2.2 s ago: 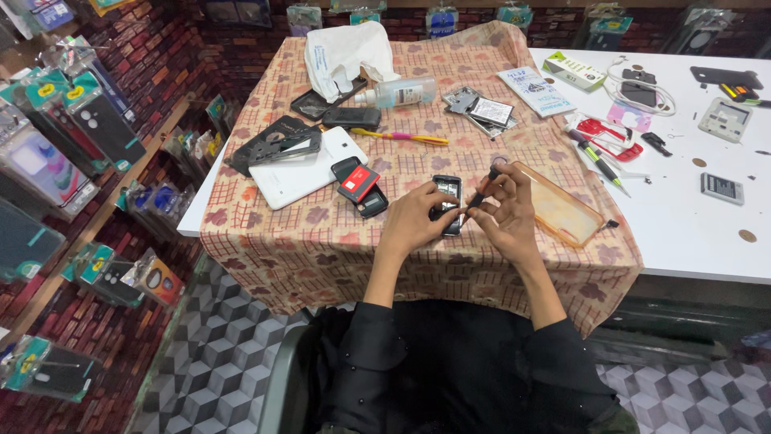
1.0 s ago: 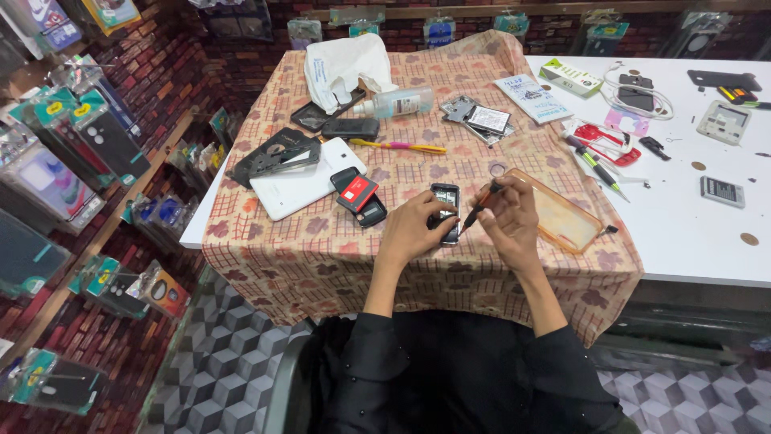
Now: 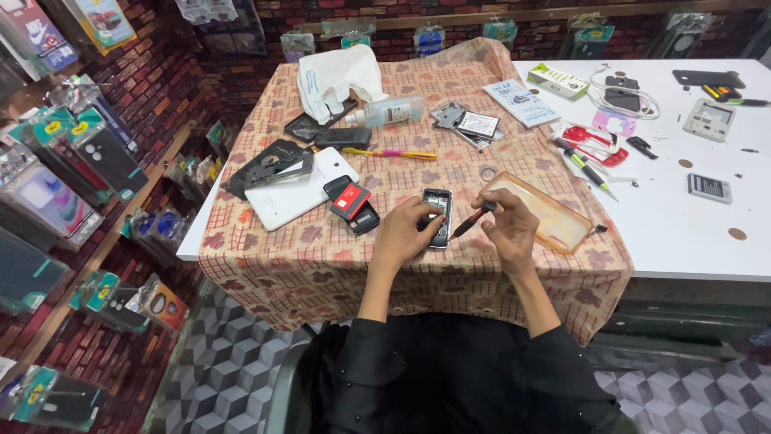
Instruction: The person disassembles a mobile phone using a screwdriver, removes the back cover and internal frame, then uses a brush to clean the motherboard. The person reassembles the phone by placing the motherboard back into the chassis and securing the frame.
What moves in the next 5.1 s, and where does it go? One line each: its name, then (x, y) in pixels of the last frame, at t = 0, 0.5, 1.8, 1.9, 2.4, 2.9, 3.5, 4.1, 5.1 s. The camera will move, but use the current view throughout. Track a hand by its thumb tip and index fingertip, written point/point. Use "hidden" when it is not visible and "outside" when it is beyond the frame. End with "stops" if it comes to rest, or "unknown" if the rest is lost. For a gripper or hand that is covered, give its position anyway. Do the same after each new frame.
black and orange screwdriver: (471, 221) (467, 211) (471, 207) (474, 206) (494, 197) (530, 213) (519, 267) (525, 274) (512, 259)
black phone with exposed circuit board: (436, 218) (437, 218) (439, 220) (442, 221) (454, 223) (455, 234) (455, 245) stops
left hand: (442, 220)/(439, 214) (440, 218)/(438, 213) (437, 214)/(440, 208) (437, 217)/(440, 214) (452, 246)/(454, 230) (464, 264)/(466, 236) (455, 276)/(472, 265) (465, 282)/(476, 270) (464, 278)/(471, 265)
right hand: (482, 222)/(487, 194) (468, 217)/(483, 185) (470, 214)/(485, 175) (470, 212)/(487, 172) (496, 198)/(515, 162) (522, 214)/(577, 189) (505, 283)/(551, 248) (510, 288)/(563, 258) (501, 294)/(532, 240)

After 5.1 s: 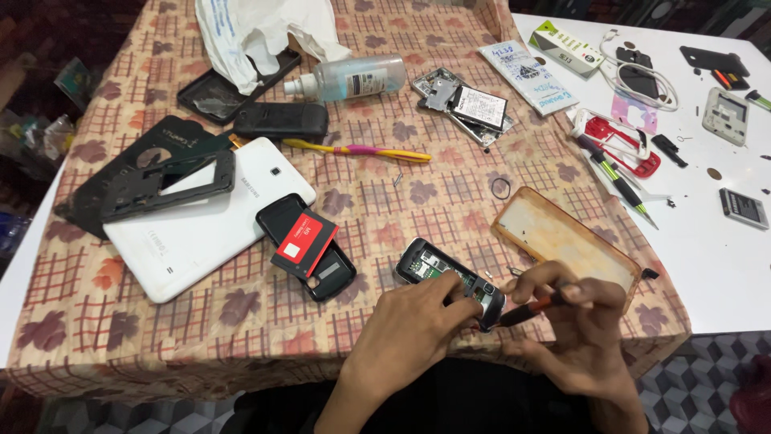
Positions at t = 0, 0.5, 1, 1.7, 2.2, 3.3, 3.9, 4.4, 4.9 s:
black and orange screwdriver: (530, 310) (520, 313) (518, 317) (534, 312) (522, 301) (538, 301) (501, 289) (496, 286) (542, 288)
black phone with exposed circuit board: (451, 282) (449, 281) (448, 280) (445, 278) (445, 276) (446, 274) (441, 267) (436, 263) (440, 270)
left hand: (462, 327)/(472, 311) (458, 328)/(469, 308) (455, 325)/(468, 309) (470, 321)/(466, 306) (468, 318)/(464, 303) (469, 307)/(462, 289) (444, 308)/(466, 286) (441, 305)/(458, 282) (459, 315)/(460, 297)
right hand: (511, 349)/(563, 293) (502, 339)/(542, 303) (494, 336)/(552, 305) (506, 325)/(574, 301) (509, 323)/(553, 292) (507, 323)/(519, 273) (482, 314)/(489, 257) (478, 308)/(484, 257) (546, 296)/(555, 253)

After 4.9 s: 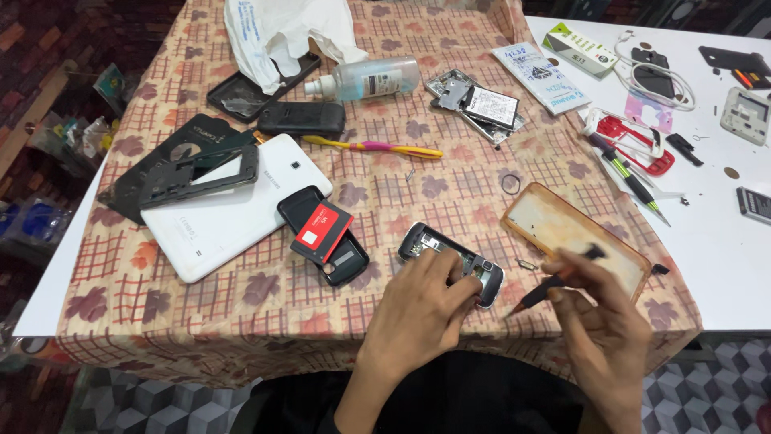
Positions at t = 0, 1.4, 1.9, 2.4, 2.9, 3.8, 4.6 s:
black and orange screwdriver: (552, 283) (525, 295) (526, 292) (526, 286) (521, 286) stops
right hand: (556, 291)/(564, 248) (506, 311)/(566, 283) (513, 309)/(567, 279) (505, 305)/(560, 270) (511, 308)/(557, 275) (512, 309)/(552, 277) (518, 304)/(553, 276)

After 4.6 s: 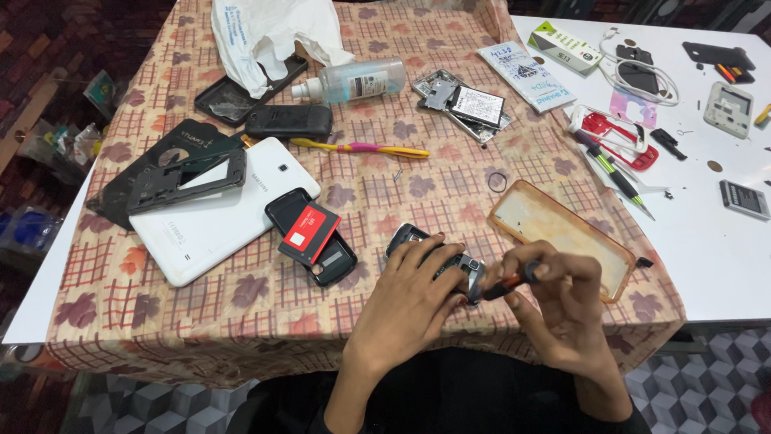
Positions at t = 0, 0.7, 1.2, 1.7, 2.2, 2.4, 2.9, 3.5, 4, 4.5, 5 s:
black and orange screwdriver: (507, 285) (526, 274) (558, 283) (595, 213) (608, 219) (628, 218) (642, 227) (543, 285) (552, 296) (567, 279) (558, 279)
black phone with exposed circuit board: (436, 263) (438, 264) (441, 264) (434, 266) (435, 265) (434, 264) (432, 267) (441, 275) (445, 275) stops
left hand: (462, 301)/(458, 276) (461, 303)/(460, 280) (464, 306)/(456, 287) (463, 302)/(456, 282) (462, 302)/(455, 282) (462, 301)/(454, 281) (472, 313)/(448, 290) (452, 318)/(463, 294) (451, 319)/(460, 301) (459, 324)/(452, 292) (462, 326)/(458, 296)
right hand: (508, 300)/(541, 271) (524, 292)/(570, 254) (549, 296)/(632, 263) (581, 215)/(661, 177) (585, 210)/(589, 207) (611, 203)/(611, 211) (628, 215)/(618, 218) (550, 287)/(519, 273) (558, 300)/(528, 287) (569, 282)/(547, 259) (560, 280)/(540, 260)

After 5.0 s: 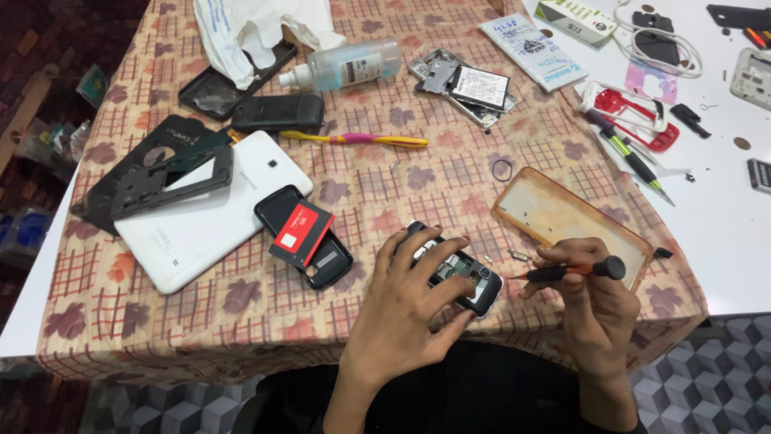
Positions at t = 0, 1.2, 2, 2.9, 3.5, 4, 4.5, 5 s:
black and orange screwdriver: (569, 272) (557, 291) (533, 307) (499, 294) (507, 306) (518, 306) (538, 318) (539, 372)
black phone with exposed circuit board: (453, 269) (445, 252) (450, 265) (448, 262) (449, 264) (450, 267) (450, 268) (458, 285)
left hand: (468, 322)/(463, 291) (445, 301)/(443, 285) (454, 323)/(445, 297) (450, 313)/(445, 294) (453, 320)/(445, 300) (454, 321)/(443, 303) (454, 323)/(436, 302) (477, 344)/(452, 328)
right hand: (571, 273)/(549, 251) (561, 291)/(613, 275) (527, 314)/(588, 299) (488, 327)/(526, 279) (511, 322)/(537, 292) (512, 315)/(560, 291) (559, 331)/(573, 278) (487, 355)/(485, 318)

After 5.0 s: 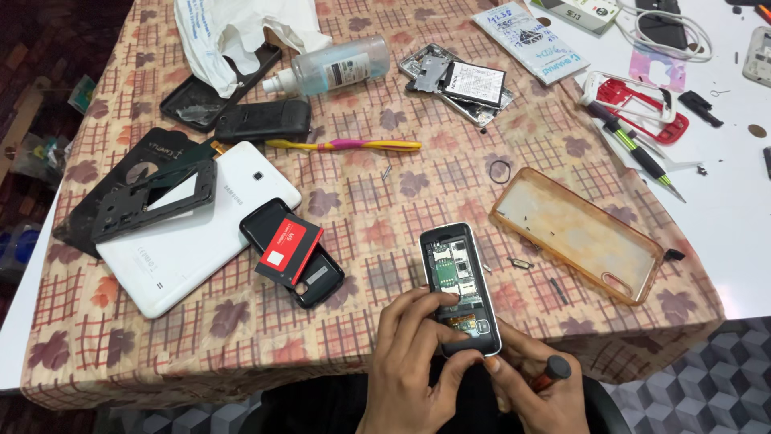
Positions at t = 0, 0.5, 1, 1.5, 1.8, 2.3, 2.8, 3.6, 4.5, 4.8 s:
black and orange screwdriver: (547, 376) (546, 375) (548, 368) (545, 365) (549, 359) (568, 357) (557, 348) (549, 341) (556, 353) (555, 353)
black phone with exposed circuit board: (460, 289) (467, 290) (472, 290) (469, 301) (460, 282) (459, 269) (451, 268) (448, 265) (453, 275) (453, 275)
left hand: (480, 353)/(454, 336) (482, 351)/(456, 327) (490, 352)/(462, 334) (481, 374)/(450, 348) (481, 340)/(454, 324) (489, 338)/(459, 302) (464, 351)/(432, 325) (413, 331)/(413, 300) (416, 326)/(411, 289) (414, 331)/(410, 295)
right hand: (492, 360)/(490, 321) (501, 356)/(499, 319) (499, 359)/(502, 317) (498, 351)/(501, 315) (498, 337)/(496, 301) (508, 327)/(504, 288) (506, 322)/(492, 285) (498, 317)/(483, 282) (501, 330)/(487, 292) (501, 331)/(488, 293)

